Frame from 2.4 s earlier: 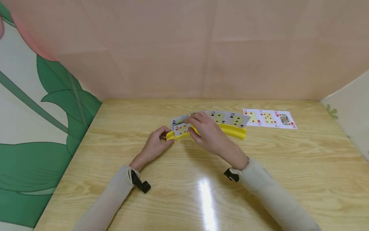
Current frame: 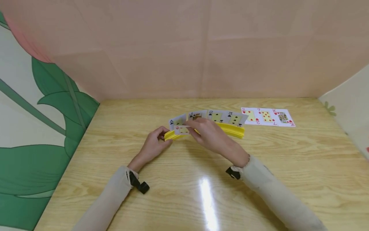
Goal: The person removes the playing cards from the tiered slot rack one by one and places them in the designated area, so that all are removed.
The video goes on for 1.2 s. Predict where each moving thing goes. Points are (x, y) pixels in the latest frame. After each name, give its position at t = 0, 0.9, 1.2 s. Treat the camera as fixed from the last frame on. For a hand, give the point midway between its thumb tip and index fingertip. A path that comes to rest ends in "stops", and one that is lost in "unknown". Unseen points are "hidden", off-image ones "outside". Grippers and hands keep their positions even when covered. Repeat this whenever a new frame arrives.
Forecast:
four of hearts card: (182, 130) (201, 125) (209, 121)
right hand: (192, 128) (210, 122) (219, 121)

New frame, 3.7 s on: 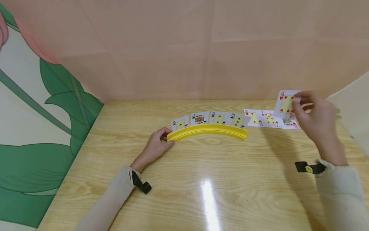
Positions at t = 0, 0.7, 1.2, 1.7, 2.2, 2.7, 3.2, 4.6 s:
four of hearts card: (288, 105) (302, 106) (307, 110) (308, 119) (312, 120) (306, 120) (303, 120) (303, 117)
right hand: (303, 99) (316, 103) (318, 110) (320, 121) (316, 123) (312, 123) (310, 123) (299, 109)

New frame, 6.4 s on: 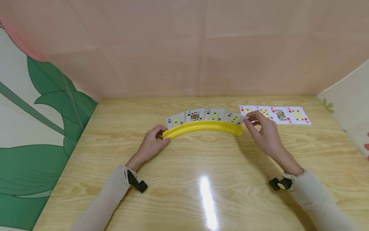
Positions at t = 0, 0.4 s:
three of spades card: (235, 119) (242, 116)
right hand: (253, 120) (261, 115)

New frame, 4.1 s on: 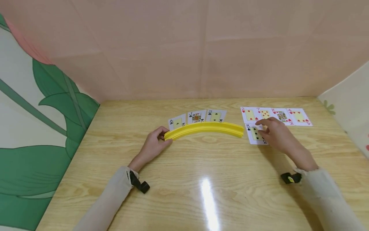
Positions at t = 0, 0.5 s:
right hand: (264, 129) (252, 122)

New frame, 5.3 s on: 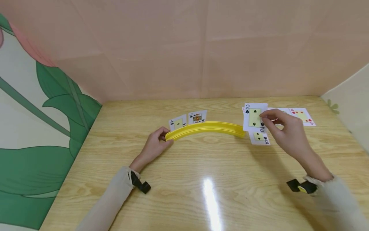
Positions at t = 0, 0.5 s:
two of spades card: (255, 117) (266, 120)
right hand: (269, 119) (280, 121)

